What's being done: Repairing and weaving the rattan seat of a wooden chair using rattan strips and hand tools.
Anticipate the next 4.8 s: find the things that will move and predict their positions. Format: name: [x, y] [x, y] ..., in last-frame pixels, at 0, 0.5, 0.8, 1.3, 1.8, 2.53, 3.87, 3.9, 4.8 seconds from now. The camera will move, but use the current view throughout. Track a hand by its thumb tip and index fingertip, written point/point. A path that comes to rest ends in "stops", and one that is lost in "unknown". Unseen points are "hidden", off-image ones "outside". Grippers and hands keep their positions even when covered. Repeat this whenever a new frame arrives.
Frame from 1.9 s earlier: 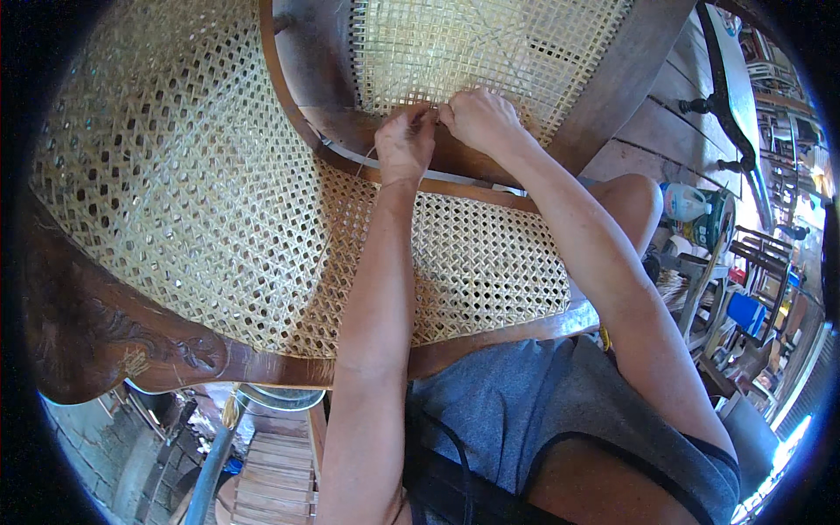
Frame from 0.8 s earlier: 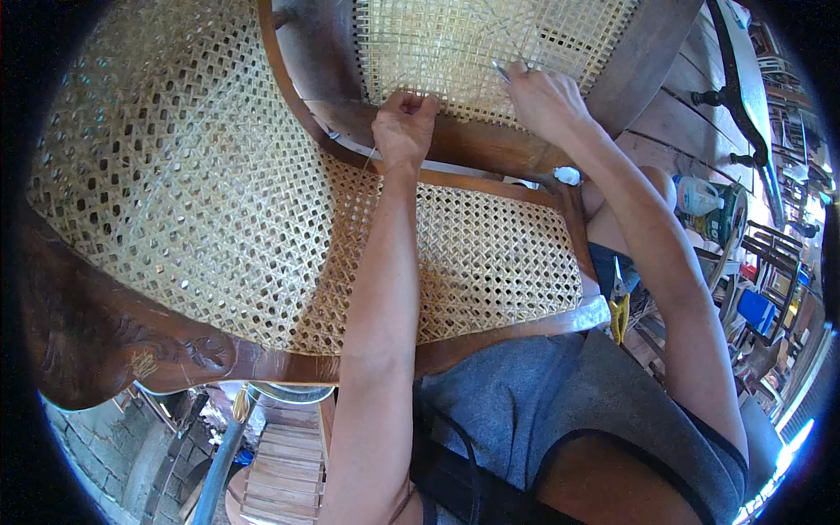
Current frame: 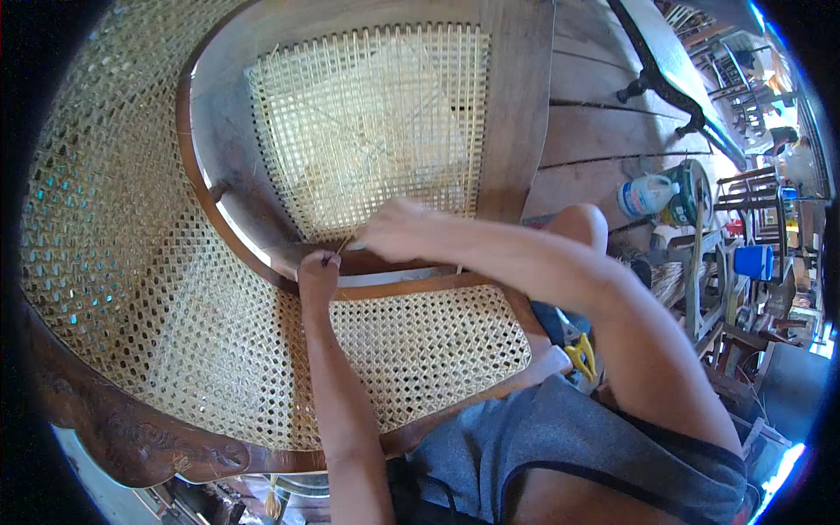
thin rattan strip: [344, 245] [400, 171] [435, 153] [434, 142] [446, 131] [362, 234] [357, 237] [355, 235] [363, 219]
small metal weaving tool: [357, 244] [457, 123] [524, 55] [529, 62] [520, 74] [400, 209] hidden hidden [385, 207]
left hand: [335, 258]/[332, 256] [341, 246]/[338, 250] [345, 250]/[342, 249] [345, 242]/[341, 249] [346, 238]/[336, 244] [347, 232]/[344, 226] [323, 228]/[331, 220] [317, 229]/[325, 221] [366, 218]/[364, 215]
right hand: [382, 242]/[372, 237] [483, 92]/[480, 82] [501, 61]/[501, 58] [502, 64]/[504, 64] [496, 71]/[501, 71] [414, 213]/[418, 210] [387, 209]/[390, 204] [388, 209]/[391, 205] [399, 216]/[409, 214]

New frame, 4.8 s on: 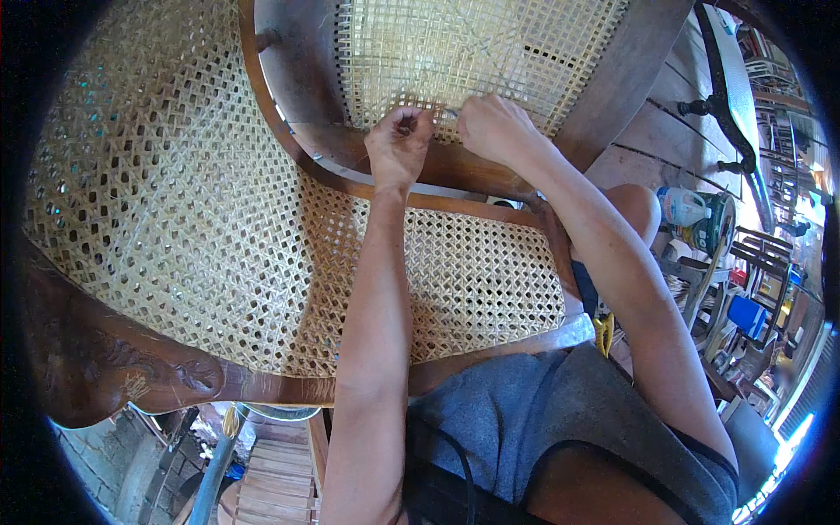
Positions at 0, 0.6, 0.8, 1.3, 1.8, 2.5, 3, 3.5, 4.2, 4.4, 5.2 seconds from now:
thin rattan strip: [423, 118] [432, 111] [435, 121] [451, 113] [416, 129] [484, 95] [505, 94] [431, 116] [436, 113] [446, 106] [482, 95]
small metal weaving tool: [451, 113] [449, 110] [456, 107] [475, 98] [494, 90] [557, 56] [619, 54] [518, 109] [461, 104] [464, 105] hidden
left hand: [426, 118]/[425, 114] [425, 110]/[421, 109] [438, 116]/[428, 109] [435, 118]/[428, 115] [408, 130]/[406, 115] [424, 126]/[418, 125] [429, 112]/[420, 108] [429, 104]/[414, 97] [423, 115]/[415, 107] [428, 107]/[419, 103] [476, 103]/[476, 96]
right hand: [466, 127]/[475, 129] [462, 120]/[470, 119] [464, 127]/[470, 127] [485, 112]/[497, 119] [497, 102]/[506, 100] [566, 71]/[572, 68] [610, 63]/[619, 56] [521, 109]/[521, 103] [483, 118]/[482, 115] [485, 119]/[485, 117] [509, 98]/[526, 109]

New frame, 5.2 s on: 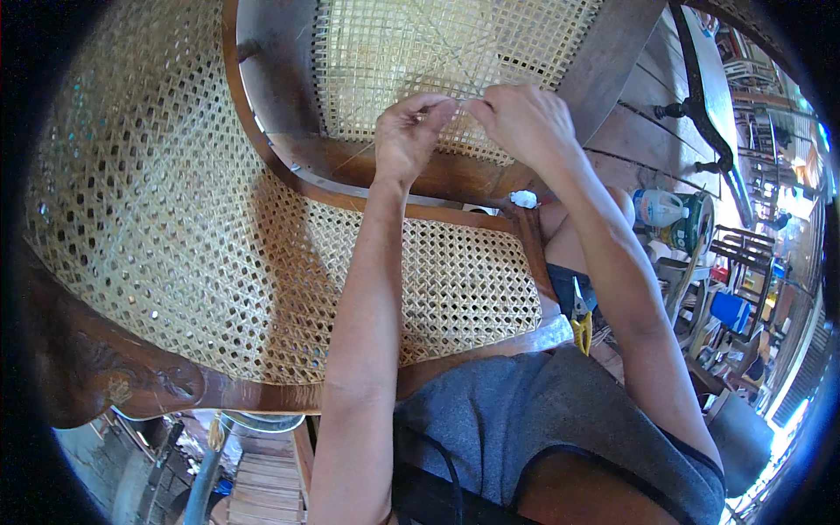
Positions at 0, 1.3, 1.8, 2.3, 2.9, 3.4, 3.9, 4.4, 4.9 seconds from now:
thin rattan strip: [454, 104] [461, 104] [410, 129] [473, 96] [434, 68] [423, 113] [437, 107] [491, 96] [447, 104]
small metal weaving tool: hidden hidden [418, 107] [550, 56] [510, 82] [453, 103] hidden hidden hidden
left hand: [448, 111]/[449, 104] [423, 120]/[414, 113] [416, 124]/[412, 123] [416, 124]/[409, 119] [427, 83]/[428, 72] [413, 116]/[403, 112] [427, 111]/[418, 106] [482, 108]/[484, 95] [439, 107]/[436, 105]
right hand: [480, 105]/[498, 116] [506, 103]/[519, 115] [431, 113]/[434, 104] [550, 75]/[549, 60] [514, 91]/[522, 94] [464, 110]/[473, 115] [474, 112]/[476, 114] [512, 99]/[532, 111] [474, 114]/[474, 110]

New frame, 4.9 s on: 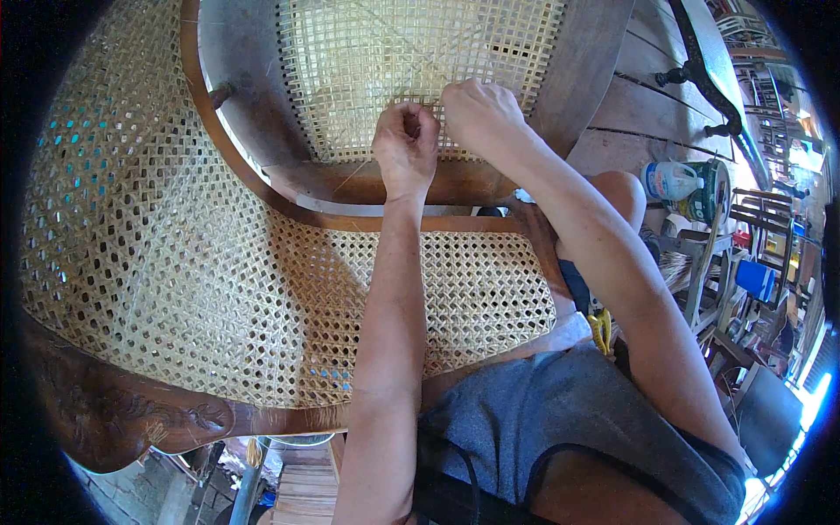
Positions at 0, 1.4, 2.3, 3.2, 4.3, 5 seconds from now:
thin rattan strip: [433, 110] [417, 122] [486, 77] [435, 102] [484, 83] [460, 88]
small metal weaving tool: hidden [438, 108] [546, 46] hidden hidden [467, 89]
left hand: [426, 115]/[423, 114] [428, 123]/[417, 121] [440, 108]/[427, 101] [426, 106]/[416, 103] [477, 94]/[474, 86] [451, 97]/[446, 92]
right hand: [462, 116]/[462, 112] [433, 118]/[436, 100] [534, 62]/[540, 49] [476, 109]/[480, 106] [512, 86]/[526, 94] [486, 99]/[489, 100]

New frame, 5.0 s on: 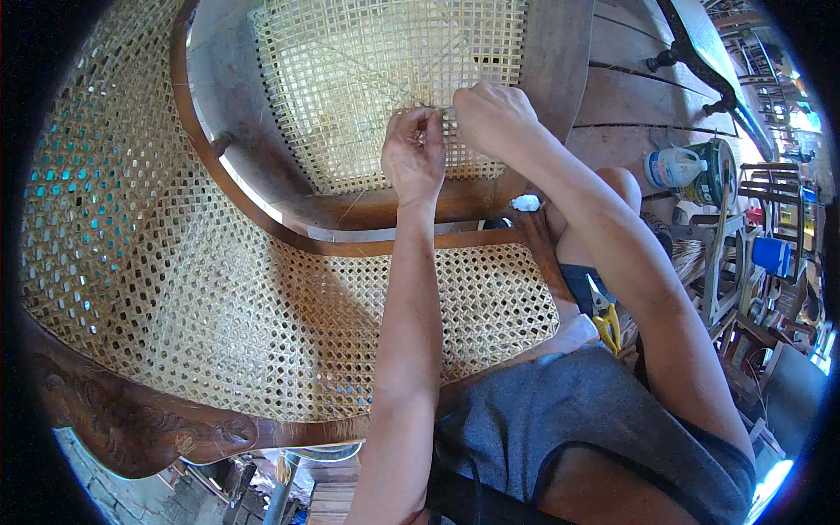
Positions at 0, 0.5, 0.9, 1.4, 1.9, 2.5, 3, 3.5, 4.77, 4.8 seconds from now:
thin rattan strip: [441, 110] [461, 97] [420, 139] [458, 92] [424, 88] [431, 117] [448, 106] [523, 63] [454, 98] [454, 98]
small metal weaving tool: [448, 110] [440, 115] [434, 120] [501, 60] [473, 109] [471, 87] [528, 74] [588, 66] hidden hidden
left hand: [434, 120]/[429, 116] [425, 130]/[418, 111] [427, 137]/[421, 133] [434, 133]/[425, 123] [417, 105]/[421, 101] [430, 116]/[421, 118] [442, 113]/[433, 111] [470, 101]/[460, 89] [449, 102]/[445, 103] [450, 104]/[445, 104]
right hand: [467, 118]/[471, 118] [504, 84]/[521, 93] [442, 122]/[451, 113] [511, 72]/[516, 60] [487, 118]/[493, 117] [476, 116]/[478, 115] [465, 98]/[492, 106] [563, 52]/[584, 68] [467, 94]/[488, 98] [468, 94]/[490, 99]

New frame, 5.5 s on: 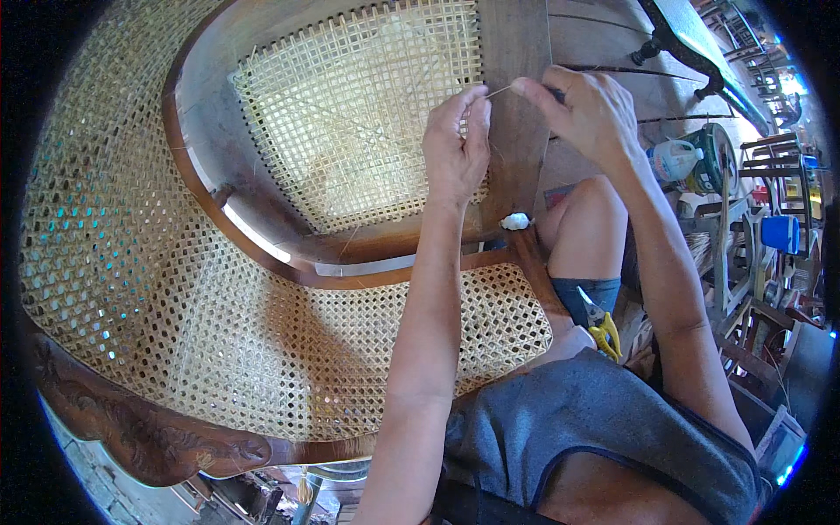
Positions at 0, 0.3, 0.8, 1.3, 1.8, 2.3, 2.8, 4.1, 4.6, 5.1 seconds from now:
thin rattan strip: [496, 92] [428, 124] [437, 120] [471, 91] [502, 89] [461, 113] [482, 94] [447, 112] [464, 99] [492, 82]
small metal weaving tool: [554, 92] [455, 116] [445, 118] [492, 104] [551, 91] [523, 97] [541, 94] hidden [513, 83] [540, 80]
left hand: [473, 111]/[465, 100] [426, 126]/[420, 123] [427, 128]/[421, 125] [437, 129]/[432, 124] [492, 104]/[489, 93] [430, 121]/[421, 121] [456, 105]/[448, 100] [449, 120]/[438, 114] [442, 117]/[436, 116] [476, 102]/[472, 90]
right hand: [521, 82]/[555, 97] [479, 124]/[489, 127] [464, 125]/[471, 126] [504, 73]/[534, 83] [513, 86]/[550, 100] [501, 85]/[531, 95] [509, 88]/[542, 97] [463, 102]/[488, 101] [499, 78]/[531, 88] [510, 77]/[544, 83]

